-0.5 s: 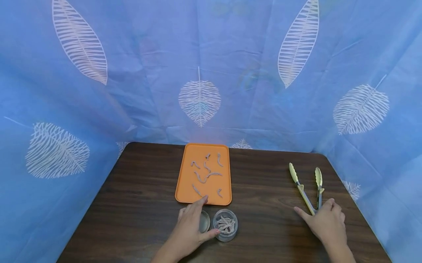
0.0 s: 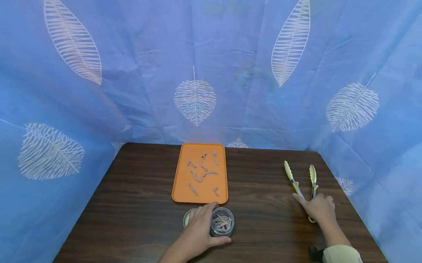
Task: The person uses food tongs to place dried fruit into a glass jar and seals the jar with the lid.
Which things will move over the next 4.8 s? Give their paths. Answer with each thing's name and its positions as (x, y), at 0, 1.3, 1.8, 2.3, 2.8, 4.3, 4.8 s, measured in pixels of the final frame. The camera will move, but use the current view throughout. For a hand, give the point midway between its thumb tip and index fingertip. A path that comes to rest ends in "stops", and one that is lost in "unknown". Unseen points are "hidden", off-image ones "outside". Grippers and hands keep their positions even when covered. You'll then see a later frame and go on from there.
yellow-tipped metal tongs: (305, 189) (306, 184) (307, 182) (287, 176) (263, 188) (240, 199) (243, 199)
right hand: (312, 197) (315, 193) (314, 190) (297, 180) (273, 192) (252, 203) (256, 203)

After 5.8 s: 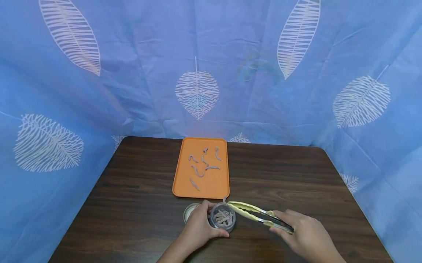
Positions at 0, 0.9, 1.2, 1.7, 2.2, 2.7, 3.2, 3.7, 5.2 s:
yellow-tipped metal tongs: (261, 216) (263, 223) (263, 216) (264, 201) (251, 185) (242, 177) (236, 177) (235, 174) (241, 178)
right hand: (276, 222) (274, 229) (274, 222) (274, 205) (262, 188) (251, 180) (246, 180) (245, 178) (252, 182)

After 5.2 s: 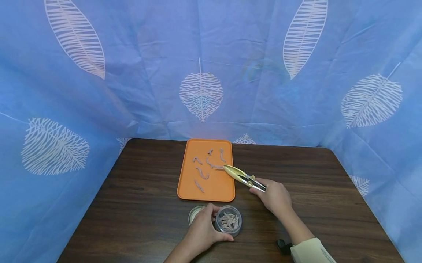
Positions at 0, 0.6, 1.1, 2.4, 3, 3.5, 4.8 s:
yellow-tipped metal tongs: (247, 180) (254, 184) (261, 195) (270, 223) (270, 222) (268, 213) (230, 191)
arched dried fruit strip: (218, 168) (223, 169) (228, 179) (228, 214) hidden hidden hidden
right hand: (258, 184) (265, 189) (273, 202) (284, 227) (282, 226) (279, 216) (241, 193)

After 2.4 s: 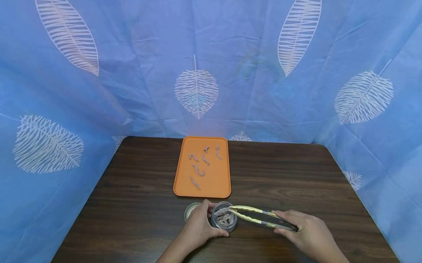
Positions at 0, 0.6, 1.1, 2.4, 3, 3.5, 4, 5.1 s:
yellow-tipped metal tongs: (265, 218) (265, 218) (263, 208) (226, 187) (222, 190) (223, 190) (226, 190) (258, 202)
straight dried fruit strip: (195, 183) (195, 183) (195, 183) (195, 183) (195, 182) (194, 185) (196, 182) (221, 184)
right hand: (279, 222) (277, 221) (274, 212) (237, 190) (234, 193) (235, 193) (239, 193) (269, 207)

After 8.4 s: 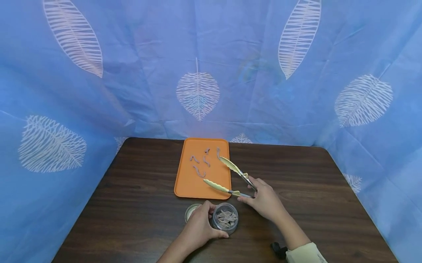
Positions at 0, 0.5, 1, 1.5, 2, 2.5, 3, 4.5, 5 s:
yellow-tipped metal tongs: (237, 183) (228, 183) (223, 183) (223, 182) (224, 182) (225, 182) (231, 182) (225, 172) (225, 173)
right hand: (248, 186) (239, 187) (235, 187) (234, 187) (236, 187) (237, 187) (242, 187) (235, 178) (235, 178)

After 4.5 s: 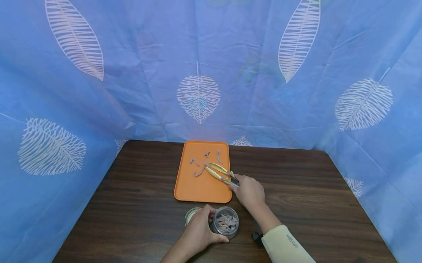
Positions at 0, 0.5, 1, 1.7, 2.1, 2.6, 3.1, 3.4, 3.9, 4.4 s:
yellow-tipped metal tongs: (225, 175) (225, 176) (232, 179) (252, 194) (268, 211) (279, 233) (269, 230) (261, 230) (261, 218) (257, 191)
wavy dried fruit strip: (206, 164) (205, 164) (210, 163) (221, 173) (229, 191) (235, 219) (227, 216) hidden hidden hidden
right hand: (235, 181) (235, 181) (243, 185) (264, 201) (281, 217) (295, 240) (284, 238) (276, 238) (271, 221) (265, 195)

